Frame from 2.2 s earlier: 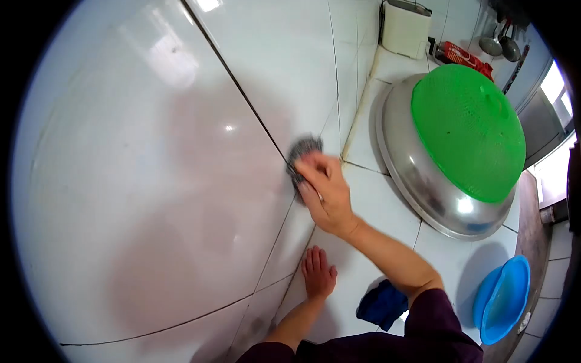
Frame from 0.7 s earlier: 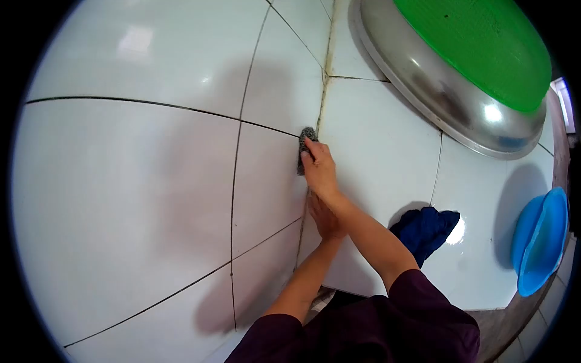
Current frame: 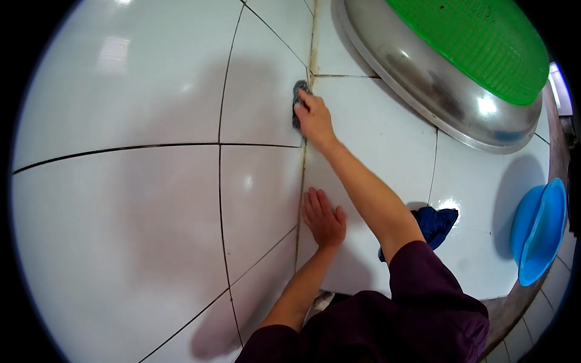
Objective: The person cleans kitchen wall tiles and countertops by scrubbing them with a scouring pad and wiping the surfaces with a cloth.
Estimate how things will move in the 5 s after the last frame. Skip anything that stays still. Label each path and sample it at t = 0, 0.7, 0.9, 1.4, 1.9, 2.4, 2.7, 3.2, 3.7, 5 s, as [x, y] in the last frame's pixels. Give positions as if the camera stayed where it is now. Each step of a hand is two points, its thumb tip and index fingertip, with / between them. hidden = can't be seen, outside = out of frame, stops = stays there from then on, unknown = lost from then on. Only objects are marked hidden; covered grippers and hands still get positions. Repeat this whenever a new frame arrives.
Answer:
steel wool scouring pad: [300, 101] [289, 133] [294, 143] [299, 135] [296, 139] [289, 95] [328, 92] [326, 159] [402, 152] [402, 152]
dark blue cloth: [432, 226] [432, 226] [432, 226] [432, 226] [432, 226] [432, 226] [432, 226] [432, 226] [411, 238] [156, 93]
left hand: [338, 207]/[319, 189] [339, 206]/[319, 190] [339, 206]/[319, 190] [340, 207]/[319, 191] [339, 205]/[319, 189] [337, 208]/[319, 190] [338, 209]/[319, 191] [330, 220]/[312, 207] [322, 293]/[312, 282] [321, 289]/[317, 278]
right hand: [298, 113]/[301, 99] [294, 135]/[295, 120] [297, 141]/[298, 129] [298, 138]/[298, 125] [299, 136]/[299, 123] [286, 95]/[286, 79] [317, 114]/[315, 108] [314, 190]/[309, 187] [401, 246]/[406, 221] [175, 145]/[163, 82]

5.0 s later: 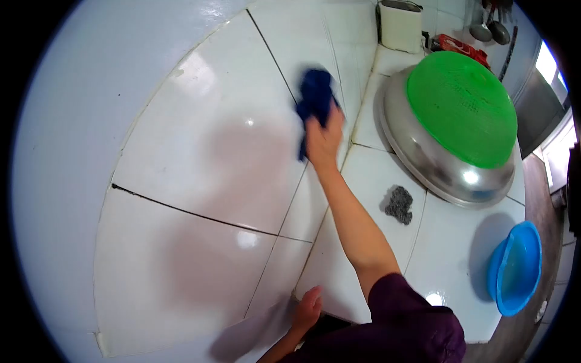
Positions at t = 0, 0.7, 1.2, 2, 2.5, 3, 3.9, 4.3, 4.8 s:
steel wool scouring pad: [399, 204] [399, 204] [399, 204] [399, 204] [399, 204] [399, 204] [400, 201] [348, 183] [332, 262]
dark blue cloth: [316, 102] [268, 41] [239, 7] [328, 191] [349, 74] [341, 181] [393, 268] stops
left hand: [320, 298]/[318, 289] [338, 284]/[330, 256] [337, 283]/[331, 255] [337, 284]/[330, 256] [338, 283]/[331, 255] [337, 284]/[328, 257] [347, 294]/[343, 280] [334, 293]/[331, 279] [334, 292]/[332, 279]
right hand: [308, 127]/[323, 100] [262, 79]/[277, 40] [249, 36]/outside [323, 190]/[330, 183] [340, 81]/[349, 79] [335, 183]/[341, 184] [398, 208]/[405, 193] [342, 198]/[340, 192] [337, 262]/[334, 254]

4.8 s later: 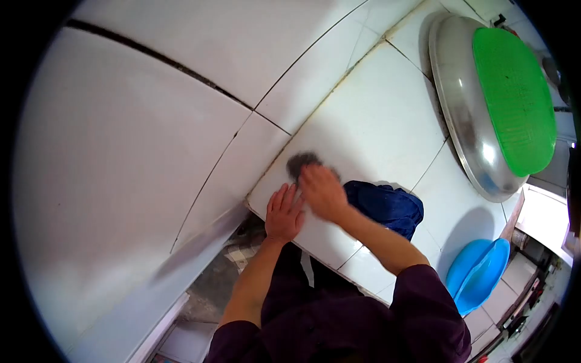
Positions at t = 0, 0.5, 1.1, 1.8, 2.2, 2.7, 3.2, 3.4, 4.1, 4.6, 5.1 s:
steel wool scouring pad: [308, 168] [323, 121] [284, 172] [273, 197] [269, 198] [271, 196] [283, 181] [309, 146] [308, 153] [311, 150] [338, 120]
left hand: [303, 211]/[305, 194] [299, 215]/[295, 196] [241, 266]/[239, 256] [227, 269]/[227, 262] [227, 270]/[226, 263] [227, 269]/[226, 261] [228, 266]/[228, 259] [226, 264]/[225, 257] [224, 269]/[223, 262] [223, 269]/[221, 262] [276, 239]/[280, 233]
right hand: [319, 172]/[317, 162] [305, 144]/[305, 142] [274, 184]/[272, 177] [268, 209]/[259, 196] [261, 213]/[257, 206] [267, 210]/[261, 199] [272, 194]/[271, 187] [280, 183]/[277, 175] [281, 173]/[283, 166] [283, 171]/[283, 162] [309, 133]/[314, 124]

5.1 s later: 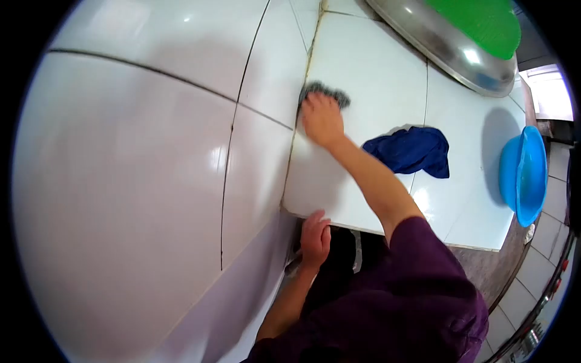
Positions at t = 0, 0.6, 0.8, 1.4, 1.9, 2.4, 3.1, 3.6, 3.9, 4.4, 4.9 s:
steel wool scouring pad: [324, 95] [327, 73] [329, 42] [338, 19] [343, 37] [380, 32] [425, 69] [341, 17] outside outside outside
left hand: [324, 227]/[325, 219] [326, 112]/[318, 95] [325, 115]/[319, 96] [326, 112]/[322, 93] [325, 115]/[320, 96] [382, 52]/[373, 38] [415, 79]/[421, 72] [353, 36]/[342, 19] [350, 4]/outside [351, 14]/[335, 1] outside
right hand: [306, 118]/[306, 108] [321, 83]/[315, 75] [322, 58]/[315, 54] [326, 32]/[326, 21] [372, 45]/[371, 34] [432, 97]/[438, 83] stops

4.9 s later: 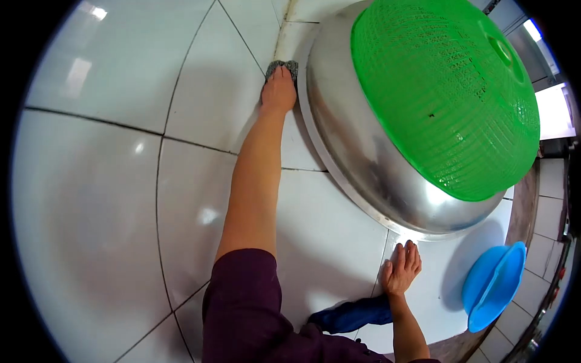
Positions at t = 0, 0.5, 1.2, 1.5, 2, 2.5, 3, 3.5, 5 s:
steel wool scouring pad: [282, 71] [278, 129] [285, 61] [286, 55] [275, 168] [285, 56] [280, 83] [280, 152] [279, 135]
left hand: [288, 81]/[282, 69] [286, 144]/[277, 123] [288, 69]/[289, 62] [290, 66]/[290, 57] [283, 183]/[274, 161] [289, 65]/[289, 55] [284, 99]/[287, 84] [293, 167]/[285, 146] [284, 149]/[278, 131]

